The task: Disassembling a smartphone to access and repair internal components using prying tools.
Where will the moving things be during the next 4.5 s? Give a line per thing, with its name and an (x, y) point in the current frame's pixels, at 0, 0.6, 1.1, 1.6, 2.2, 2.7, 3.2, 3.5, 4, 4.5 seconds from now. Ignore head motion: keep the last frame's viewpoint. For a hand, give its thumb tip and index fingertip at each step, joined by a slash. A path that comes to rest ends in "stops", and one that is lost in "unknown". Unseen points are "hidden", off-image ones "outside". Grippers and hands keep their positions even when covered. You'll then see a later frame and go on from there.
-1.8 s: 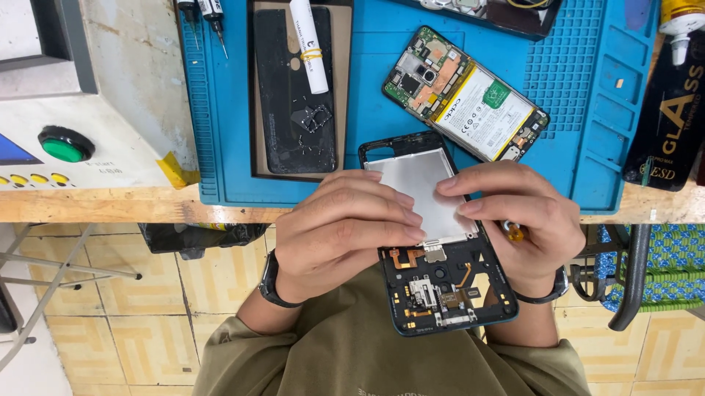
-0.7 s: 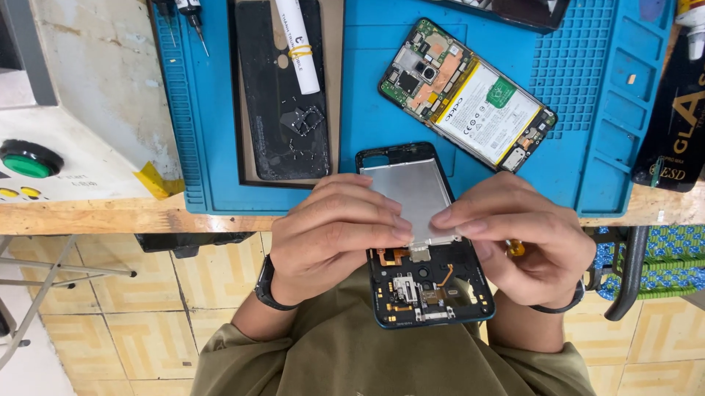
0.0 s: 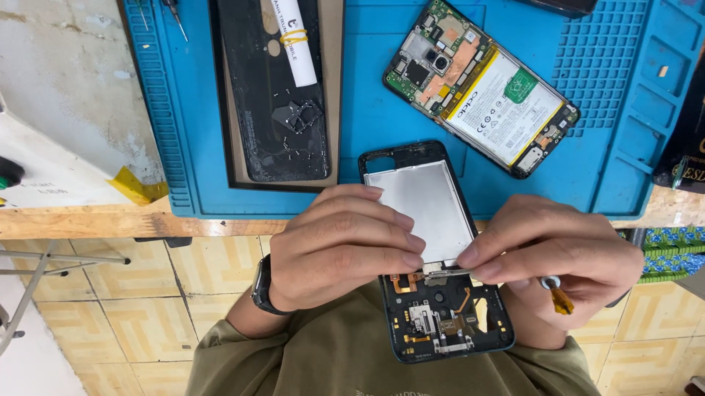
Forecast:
blue-edged phone midframe with silver foil: (435, 251) (431, 254) (428, 265) (419, 305) (368, 179) (429, 188) (417, 206) (417, 203) (423, 211) (413, 204)
yellow-taped precision screwdriver: (554, 290) (533, 225) (552, 199) (298, 103) (649, 90) (487, 255) (457, 281) (459, 279) (429, 285) (412, 286)
small silver metal bracket: (442, 275) (437, 278) (433, 239) (277, 163) (269, 91) stops
left hand: (409, 270)/(414, 257) (399, 275)/(414, 268) (406, 290)/(418, 280) (375, 302)/(389, 292) (368, 216)/(347, 194) (398, 241)/(382, 221) (394, 238)/(381, 230) (390, 234)/(378, 225) (389, 249)/(379, 238) (383, 248)/(368, 234)
right hand: (508, 277)/(484, 274) (462, 261)/(476, 245) (455, 222)/(471, 199) (268, 147)/(284, 147) (577, 40)/(561, 70) (419, 208)/(437, 213) (402, 225)/(418, 226) (401, 223)/(423, 224) (397, 237)/(417, 228) (391, 229)/(412, 229)

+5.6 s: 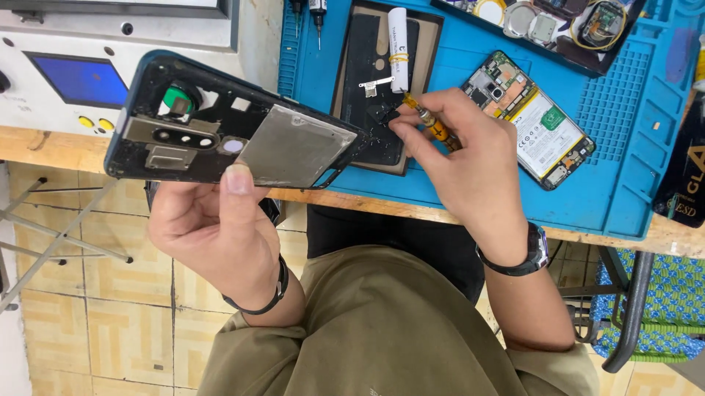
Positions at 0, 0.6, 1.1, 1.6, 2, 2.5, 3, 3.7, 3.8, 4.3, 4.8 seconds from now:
blue-edged phone midframe with silver foil: (237, 130) (456, 161) (474, 146) (478, 164) (476, 184) (470, 181) (469, 183) (462, 174) (462, 173) (466, 181) (474, 196)
yellow-taped precision screwdriver: (431, 121) (554, 236) (456, 267) (584, 221) (564, 216) (557, 221) (559, 216) (561, 209) (563, 209) (567, 220) (573, 237)
small sensor with orange flex cable: hidden hidden hidden (504, 148) (503, 171) (496, 167) (494, 170) (486, 158) (486, 158) (491, 170) (500, 192)
left hand: (237, 169)/(221, 165) (435, 188)/(427, 175) (455, 187)/(450, 152) (480, 184)/(467, 139) (467, 190)/(442, 176) (454, 185)/(411, 154) (457, 185)/(414, 156) (448, 170)/(404, 149) (449, 169)/(406, 152) (454, 178)/(409, 168) (459, 199)/(410, 195)
right hand: (398, 127)/(410, 116) (508, 201)/(541, 180) (443, 209)/(476, 178) (529, 209)/(525, 162) (513, 223)/(510, 158) (499, 210)/(512, 170) (495, 201)/(502, 165) (488, 193)/(500, 158) (489, 190)/(500, 157) (493, 199)/(511, 165) (503, 217)/(526, 182)

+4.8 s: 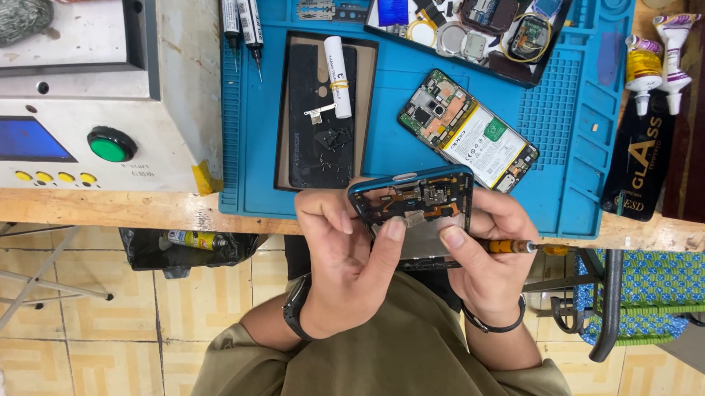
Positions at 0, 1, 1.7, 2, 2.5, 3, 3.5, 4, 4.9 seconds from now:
blue-edged phone midframe with silver foil: (416, 217) (416, 206) (414, 193) (413, 192) (408, 168) (398, 171) (394, 186) (394, 184) (385, 182)
yellow-taped precision screwdriver: (518, 246) (519, 239) (515, 234) (515, 227) (476, 255) (458, 251) (436, 251) (423, 246) (422, 247)
small sensor with orange flex cable: (441, 210) (440, 197) (437, 185) (436, 186) (422, 154) (418, 160) (405, 181) stops
left hand: (394, 224)/(344, 225) (393, 209)/(351, 211) (396, 196)/(348, 192) (394, 195)/(348, 195) (390, 179)/(344, 180) (393, 186)/(336, 183) (377, 184)/(338, 179) (385, 186)/(341, 175) (374, 175)/(326, 163)
right hand: (451, 232)/(471, 195) (449, 221)/(466, 180) (445, 210)/(467, 169) (446, 209)/(460, 167) (427, 183)/(466, 180) (411, 189)/(428, 181) (389, 196)/(414, 183) (401, 186)/(412, 182) (404, 193)/(416, 189)

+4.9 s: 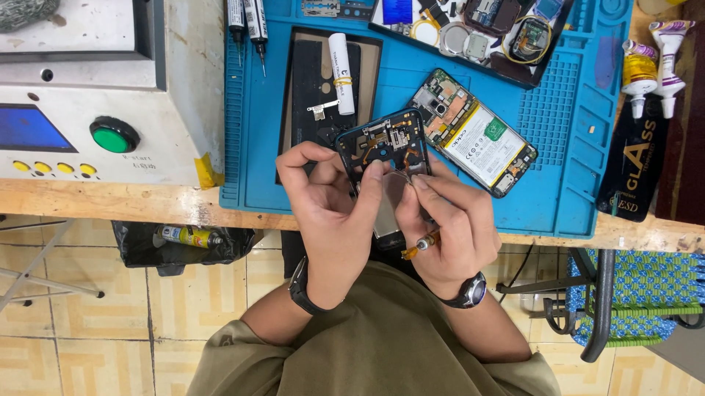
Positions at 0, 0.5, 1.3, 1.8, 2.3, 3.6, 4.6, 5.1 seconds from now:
blue-edged phone midframe with silver foil: (388, 178) (385, 178) (417, 189) (412, 182) stops
yellow-taped precision screwdriver: (423, 243) (454, 259) (584, 254) (545, 268) (528, 255) (508, 277) (522, 250) (526, 240)
small sensor with orange flex cable: (405, 177) (438, 192) (485, 237) (455, 247) (450, 231) (440, 234) stops
left hand: (377, 171)/(329, 159) (373, 168)/(321, 171) (420, 166)/(390, 160) (461, 259)/(470, 236) (446, 231)/(448, 231) (434, 228)/(431, 234) (426, 233)/(428, 233) (412, 223)/(414, 223)
right hand: (406, 189)/(418, 186) (436, 199)/(447, 196) (494, 239)/(512, 234) (459, 252)/(482, 235) (450, 235)/(469, 220) (444, 237)/(457, 232) (446, 230)/(467, 223) (447, 230)/(467, 220)

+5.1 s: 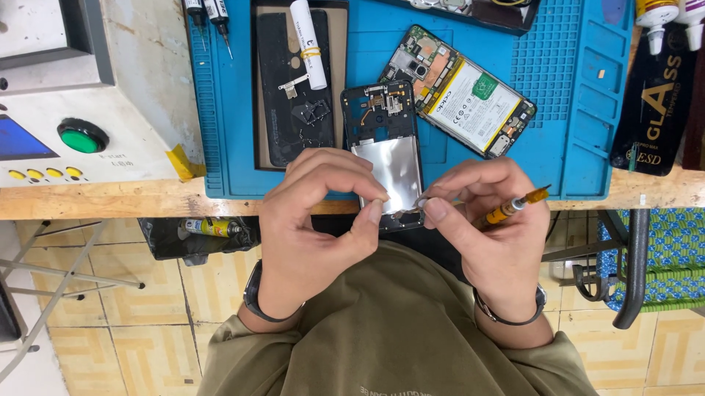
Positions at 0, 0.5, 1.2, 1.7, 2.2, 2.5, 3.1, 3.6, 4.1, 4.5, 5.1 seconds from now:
yellow-taped precision screwdriver: (512, 207) (508, 196) (509, 219) (496, 239) (493, 254) (477, 268) (494, 240) (517, 217) (510, 223) (508, 222) (511, 231)
small sensor with orange flex cable: (418, 206) (422, 203) (412, 215) (410, 209) (410, 208) (404, 206) (408, 216) (422, 228) (410, 231) (417, 233) (415, 223)
left hand: (381, 198)/(379, 199) (400, 233)/(393, 234) (398, 206)/(398, 207) (403, 210)/(399, 207) (402, 210)/(396, 210) (394, 207)/(392, 212) (389, 217)/(385, 216) (154, 248)/(181, 275) (376, 219)/(369, 206) (411, 245)/(407, 224) (406, 226)/(407, 219)
right hand: (425, 203)/(447, 190) (433, 199)/(444, 187) (426, 212)/(428, 201) (419, 202)/(423, 198) (417, 209)/(423, 202) (411, 211)/(414, 206) (417, 208)/(425, 204) (435, 215)/(444, 204) (422, 221)/(435, 204) (425, 231)/(436, 212) (425, 220)/(446, 202)

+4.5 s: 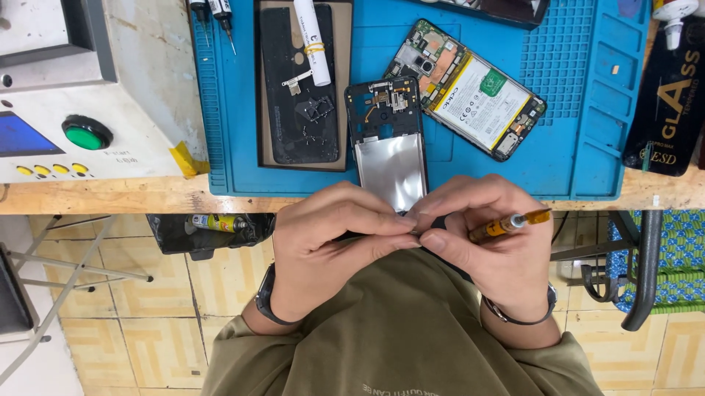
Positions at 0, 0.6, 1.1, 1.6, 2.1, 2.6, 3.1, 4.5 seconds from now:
yellow-taped precision screwdriver: (511, 224) (514, 234) (484, 270) (497, 269) (495, 264) (517, 230) (521, 213) (526, 273)
small sensor with orange flex cable: (418, 234) (415, 224) (408, 223) (413, 219) (409, 217) (412, 225) (421, 212) (428, 218)
left hand: (410, 247)/(406, 225) (406, 227)/(407, 220) (400, 225)/(396, 218) (406, 219)/(400, 212) (400, 213)/(393, 205) (402, 227)/(406, 215) (406, 215)/(411, 206) (416, 217)/(420, 212)
right hand: (426, 232)/(437, 213) (426, 221)/(447, 203) (413, 231)/(427, 216) (415, 230)/(451, 217) (417, 230)/(458, 219) (421, 225)/(480, 207) (419, 215)/(492, 175) (427, 219)/(511, 236)

